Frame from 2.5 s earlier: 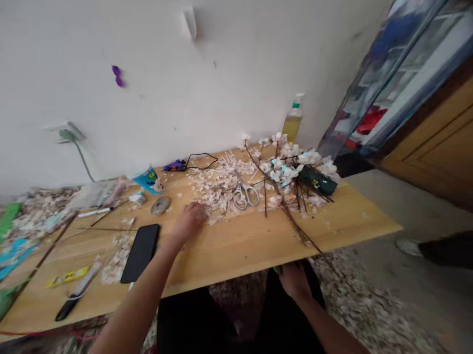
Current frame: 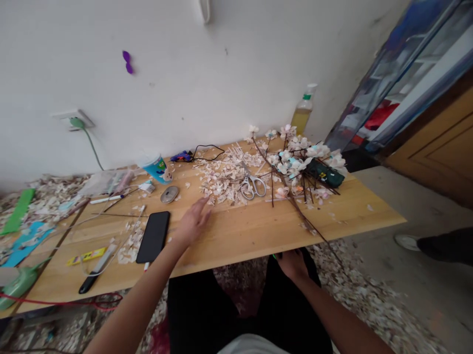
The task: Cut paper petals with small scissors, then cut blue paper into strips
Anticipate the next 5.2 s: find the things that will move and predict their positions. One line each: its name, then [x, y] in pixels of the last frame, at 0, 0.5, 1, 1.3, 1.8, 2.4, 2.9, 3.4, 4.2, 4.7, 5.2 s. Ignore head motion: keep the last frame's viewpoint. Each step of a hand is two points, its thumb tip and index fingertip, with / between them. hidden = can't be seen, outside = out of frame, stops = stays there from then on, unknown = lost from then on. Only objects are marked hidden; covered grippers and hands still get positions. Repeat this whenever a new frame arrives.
small green and blue scissors: [275, 257] [277, 257] [279, 257] [281, 256] [280, 284] [239, 275] [241, 272] [244, 276] [244, 280] [244, 279] [247, 274]
pale pink paper petal: hidden hidden hidden [200, 165] [201, 203] [229, 246] [233, 247] [235, 248] [235, 251] [241, 255] [241, 251]
left hand: [210, 212]/[210, 200] [208, 191]/[212, 184] [213, 171]/[213, 171] [203, 166]/[204, 165] [201, 209]/[198, 207] [230, 255]/[224, 245] [234, 258]/[226, 246] [235, 258]/[227, 247] [232, 259]/[230, 257] [235, 261]/[234, 258] [239, 260]/[237, 260]
right hand: [276, 251]/[277, 243] [278, 251]/[280, 246] [280, 252]/[281, 248] [283, 253]/[281, 249] [281, 294]/[281, 284] [235, 288]/[238, 281] [236, 286]/[239, 280] [240, 287]/[243, 285] [239, 292]/[242, 287] [238, 292]/[239, 282] [247, 288]/[244, 284]

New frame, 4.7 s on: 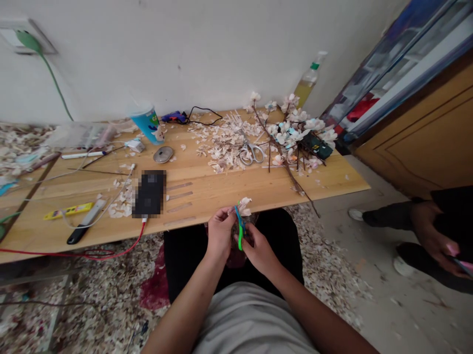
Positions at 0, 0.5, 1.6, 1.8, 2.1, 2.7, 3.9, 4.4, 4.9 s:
pale pink paper petal: [242, 206] [242, 203] [238, 213] [237, 216] [237, 216] [235, 219] stops
left hand: [237, 210]/[234, 210] [241, 210]/[237, 212] [243, 217]/[239, 215] [244, 220]/[240, 216] [245, 220]/[241, 219] [243, 221]/[240, 221] stops
right hand: [237, 237]/[236, 231] [243, 236]/[240, 234] [241, 246]/[243, 239] [241, 246]/[242, 239] [242, 245]/[242, 238] [242, 247]/[243, 242] [244, 243]/[244, 239] [250, 244]/[248, 237] [252, 243]/[248, 235]

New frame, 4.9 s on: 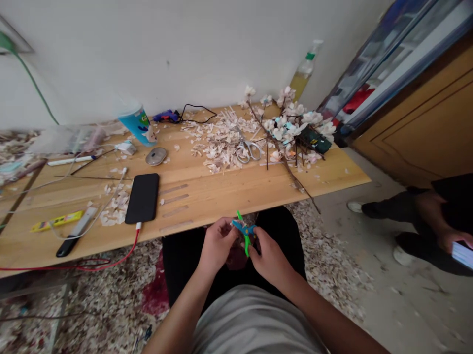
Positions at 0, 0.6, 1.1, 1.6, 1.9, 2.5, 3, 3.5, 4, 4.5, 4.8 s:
small green and blue scissors: [245, 232] [244, 233] [244, 234] [242, 233] [242, 233] [243, 234] [243, 234] [242, 234] [251, 255] [240, 228] [234, 234]
pale pink paper petal: [234, 224] [230, 225] [230, 226] [229, 224] [229, 225] [229, 229] [231, 222] [230, 222] [223, 227] [224, 224] [217, 226]
left hand: [240, 227]/[239, 227] [236, 230]/[239, 228] [237, 229]/[237, 228] [233, 230]/[233, 230] [234, 229]/[234, 230] [235, 230]/[234, 231] [232, 229]/[233, 226] [230, 232]/[232, 232] [227, 225]/[226, 223] [228, 226]/[227, 230] [222, 225]/[220, 226]
right hand: [252, 246]/[248, 237] [251, 246]/[249, 240] [251, 248]/[248, 238] [249, 245]/[246, 238] [250, 247]/[247, 239] [252, 248]/[248, 241] [252, 247]/[248, 243] [251, 247]/[248, 244] [260, 268]/[257, 260] [239, 244]/[241, 232] [234, 249]/[236, 238]

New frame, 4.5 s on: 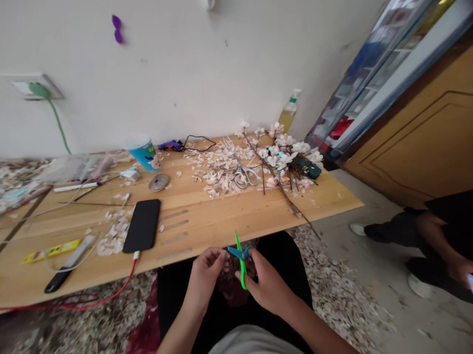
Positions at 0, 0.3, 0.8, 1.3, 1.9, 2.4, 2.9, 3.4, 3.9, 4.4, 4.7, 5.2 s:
small green and blue scissors: [242, 257] [236, 264] [234, 265] [236, 267] [235, 270] [237, 268] [238, 268] [255, 257] [257, 272] [262, 275] [261, 278] [257, 254]
pale pink paper petal: [225, 253] [219, 255] [217, 255] [218, 258] [218, 260] [219, 260] [218, 260] [223, 256] hidden hidden hidden hidden
left hand: [230, 255]/[228, 259] [224, 255]/[222, 255] [225, 258]/[222, 258] [223, 260]/[222, 260] [226, 263]/[226, 261] [227, 265]/[227, 263] [224, 266]/[227, 261] [225, 256]/[226, 256] [137, 231]/[135, 229] [191, 241]/[195, 223] [207, 195]/[205, 185] [203, 178]/[205, 174]
right hand: [241, 275]/[243, 262] [236, 281]/[239, 268] [236, 280]/[238, 274] [240, 282]/[240, 277] [240, 285]/[239, 278] [245, 284]/[243, 280] [249, 282]/[246, 277] [253, 265]/[253, 260] [261, 275]/[260, 279] [270, 281]/[266, 282] [268, 283]/[264, 283] [263, 258]/[261, 259]

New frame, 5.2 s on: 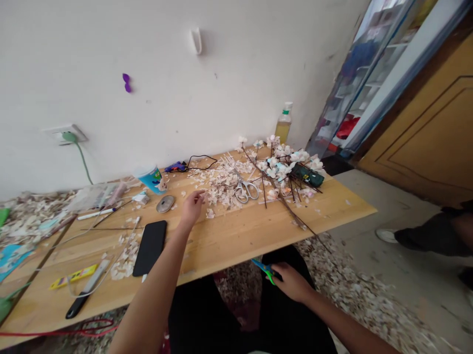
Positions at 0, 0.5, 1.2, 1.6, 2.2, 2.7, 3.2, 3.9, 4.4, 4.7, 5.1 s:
small green and blue scissors: [267, 271] [250, 297] [242, 271] [247, 266] [237, 298] [238, 287] [237, 284] [237, 281] [264, 320] [264, 313] [239, 283]
pale pink paper petal: [204, 197] [215, 258] [223, 260] [224, 269] [221, 274] [221, 272] [220, 271] [217, 272] [211, 278] [216, 276] [221, 290]
left hand: [205, 198]/[207, 193] [216, 268]/[205, 252] [226, 270]/[222, 261] [231, 277]/[230, 276] [229, 272]/[227, 279] [229, 275]/[229, 283] [229, 274]/[229, 283] [228, 273]/[229, 280] [222, 277]/[217, 280] [224, 277]/[227, 277] [230, 292]/[230, 285]
right hand: [273, 277]/[272, 277] [239, 321]/[245, 305] [234, 281]/[239, 278] [243, 279]/[249, 275] [231, 320]/[237, 310] [236, 306]/[239, 303] [239, 303]/[240, 299] [243, 298]/[241, 297] [265, 343]/[266, 331] [262, 328]/[265, 318] [231, 292]/[234, 272]

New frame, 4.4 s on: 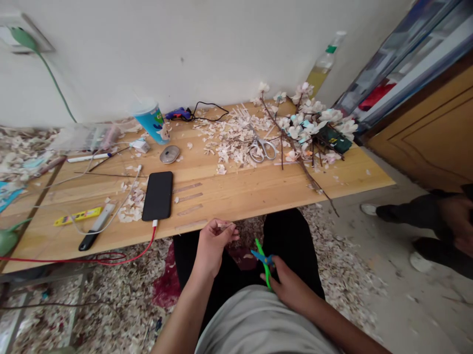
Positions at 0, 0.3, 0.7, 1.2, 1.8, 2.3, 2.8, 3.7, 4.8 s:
small green and blue scissors: [265, 261] [265, 256] [253, 232] [253, 224] [267, 215] [244, 242] [241, 238] [244, 233] [245, 232]
pale pink paper petal: [224, 226] [228, 225] [234, 236] [238, 232] [231, 224] [225, 221] [229, 222] [233, 217] [233, 220]
left hand: [237, 226]/[229, 228] [238, 226]/[239, 226] [244, 239]/[244, 233] [243, 235]/[239, 234] [231, 226]/[228, 227] [228, 227]/[224, 228] [236, 228]/[232, 225] [240, 225]/[236, 220] [241, 226]/[239, 224]
right hand: [265, 276]/[266, 268] [263, 266]/[265, 259] [244, 239]/[246, 223] [244, 227]/[246, 221] [250, 221]/[253, 214] [239, 257]/[244, 250] [240, 254]/[243, 249] [244, 248]/[243, 244] [253, 247]/[249, 240]

